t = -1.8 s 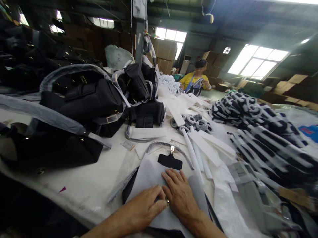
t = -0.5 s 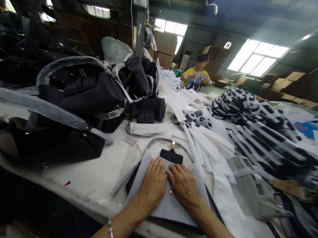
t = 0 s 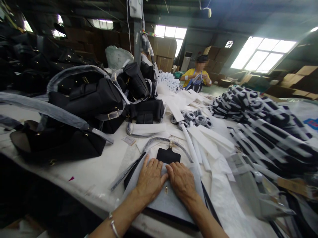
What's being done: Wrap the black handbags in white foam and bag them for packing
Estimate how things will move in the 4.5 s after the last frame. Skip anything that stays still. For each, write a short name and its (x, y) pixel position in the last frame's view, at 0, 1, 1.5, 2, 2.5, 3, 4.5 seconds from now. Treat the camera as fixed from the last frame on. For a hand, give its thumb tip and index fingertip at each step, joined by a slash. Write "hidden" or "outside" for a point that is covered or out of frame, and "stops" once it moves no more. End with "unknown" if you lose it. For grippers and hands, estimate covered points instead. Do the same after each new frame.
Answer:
thin white foam sheet: (166, 187) (168, 186) (168, 186) (168, 187) (166, 189) (166, 191) (165, 194)
left hand: (168, 173)/(163, 164) (170, 174)/(163, 165) (166, 170)/(163, 164) (166, 170)/(164, 166) (148, 164)/(152, 157) (150, 165)/(154, 159) (166, 217)/(170, 202)
right hand: (168, 165)/(170, 172) (171, 163)/(172, 157) (169, 161)/(174, 156) (171, 161)/(181, 148) (176, 175)/(171, 173) (169, 198)/(162, 185) (169, 191)/(165, 190)

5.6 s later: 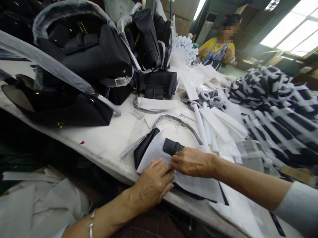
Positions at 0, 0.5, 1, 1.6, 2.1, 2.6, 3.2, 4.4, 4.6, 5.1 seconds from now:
right hand: (176, 166)/(180, 170) (174, 167)/(178, 170) (178, 163)/(176, 167) (177, 164)/(176, 167) (180, 163)/(173, 166) (175, 161)/(177, 167) (183, 163)/(177, 167) (174, 162)/(179, 167) (177, 160)/(179, 165) (182, 173)/(182, 179)

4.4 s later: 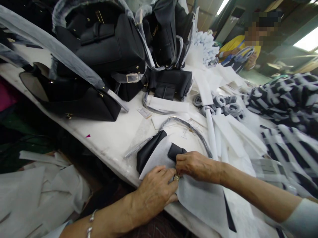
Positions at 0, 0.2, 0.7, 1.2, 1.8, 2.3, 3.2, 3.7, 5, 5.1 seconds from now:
black handbag with gold clasp: (178, 172) (178, 171) (179, 172) (180, 171) (178, 174) (179, 173) (182, 176) (187, 177) (184, 174) (184, 174)
left hand: (179, 197)/(179, 184) (180, 198)/(179, 184) (180, 197)/(183, 180) (179, 196)/(180, 183) (177, 196)/(183, 178) (174, 189)/(177, 180) (179, 172)/(180, 173) (178, 172)/(177, 173) (178, 170)/(179, 173) (178, 169)/(179, 173)
right hand: (179, 171)/(182, 176) (181, 169)/(182, 175) (186, 185)/(186, 192) (182, 173)/(182, 178) (185, 176)/(184, 180) (182, 173)/(181, 178) (192, 168)/(187, 162) (192, 170)/(184, 163) (182, 174)/(181, 179) (183, 173)/(182, 178)

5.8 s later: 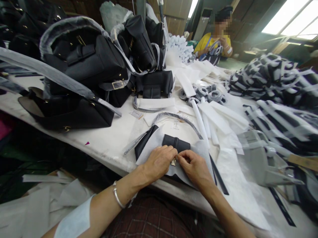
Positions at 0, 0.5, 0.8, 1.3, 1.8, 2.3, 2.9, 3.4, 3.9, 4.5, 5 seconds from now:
thin white foam sheet: (174, 159) (174, 159) (174, 159) (174, 159) (174, 159) (174, 159) (174, 159) (174, 159) (174, 159) (174, 159) (181, 155)
left hand: (171, 157)/(174, 160) (172, 158)/(175, 161) (176, 163)/(176, 165) (173, 164)/(173, 167) (176, 162)/(174, 168) (174, 161)/(175, 165) (171, 158)/(174, 158) (147, 189)/(150, 181) (89, 190)/(89, 194) (96, 182)/(100, 177) (153, 169)/(158, 173)
right hand: (179, 156)/(178, 160) (179, 156)/(176, 159) (181, 156)/(177, 157) (182, 157)/(177, 158) (183, 157)/(178, 158) (183, 156)/(178, 156) (189, 152)/(185, 150) (142, 186)/(155, 179) (114, 209)/(119, 190) (205, 155)/(202, 158) (183, 177)/(177, 173)

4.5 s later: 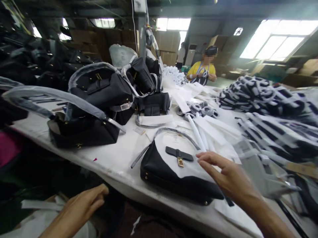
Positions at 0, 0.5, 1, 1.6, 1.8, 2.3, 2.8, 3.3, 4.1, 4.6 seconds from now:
black handbag with gold clasp: (178, 169) (179, 168) (177, 169) (175, 170) (174, 170) (175, 168) (176, 166) (176, 162) stops
thin white foam sheet: (181, 161) (181, 165) (178, 169) (175, 170) (174, 170) (176, 167) (176, 164) (177, 161) stops
white foam tube: (198, 138) (198, 138) (198, 138) (198, 138) (198, 138) (198, 138) (198, 138) (198, 138) (210, 128) (179, 208)
left hand: (102, 200)/(105, 195) (157, 173)/(162, 177) (167, 183)/(170, 184) (166, 184)/(169, 185) (171, 183)/(170, 184) (170, 170)/(169, 156) (164, 186)/(173, 161) (161, 178)/(175, 176) (163, 175)/(176, 174) (160, 172)/(179, 173)
right hand: (200, 161)/(198, 165) (184, 185)/(179, 182) (184, 183)/(182, 190) (179, 169)/(177, 174) (178, 172)/(176, 177) (176, 194)/(175, 164) (184, 187)/(173, 164) (186, 182)/(179, 169) (210, 126)/(211, 127) (193, 202)/(190, 201)

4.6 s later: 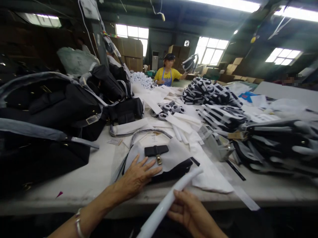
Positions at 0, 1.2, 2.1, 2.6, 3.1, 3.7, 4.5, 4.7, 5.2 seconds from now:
folded white foam strip: (179, 124) (179, 124) (179, 124) (179, 124) (176, 123) (161, 127) (150, 162) (151, 163) (155, 166)
left hand: (144, 177)/(161, 170) (157, 177)/(165, 168) (160, 178)/(163, 168) (154, 178)/(163, 167) unknown
right hand: (175, 190)/(174, 191) (175, 170)/(166, 163) (172, 181)/(168, 166) (166, 179)/(163, 167) (179, 133)/(176, 129) (177, 133)/(166, 127) (173, 169)/(157, 160) (173, 171)/(158, 163) (169, 175)/(157, 166)

